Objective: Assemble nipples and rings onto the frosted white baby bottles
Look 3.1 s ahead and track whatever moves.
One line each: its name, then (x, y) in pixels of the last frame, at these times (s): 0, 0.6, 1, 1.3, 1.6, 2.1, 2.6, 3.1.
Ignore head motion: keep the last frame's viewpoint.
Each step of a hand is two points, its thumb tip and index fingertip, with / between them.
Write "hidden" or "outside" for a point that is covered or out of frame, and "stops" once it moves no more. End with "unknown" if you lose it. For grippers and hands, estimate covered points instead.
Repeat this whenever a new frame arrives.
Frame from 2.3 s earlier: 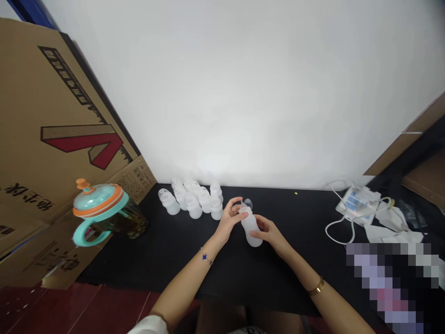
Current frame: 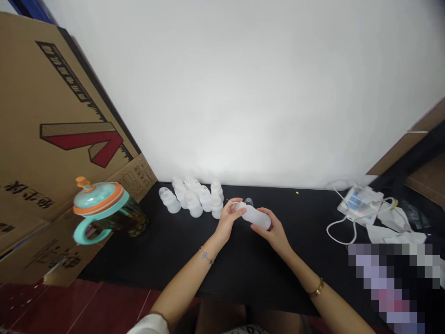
left hand: (245, 208)/(241, 201) (245, 208)/(243, 203) (245, 208)/(243, 202) (251, 214)/(246, 207) stops
right hand: (253, 225)/(257, 211) (252, 227)/(254, 216) (251, 228)/(252, 217) (247, 230)/(251, 215) (248, 230)/(249, 218) stops

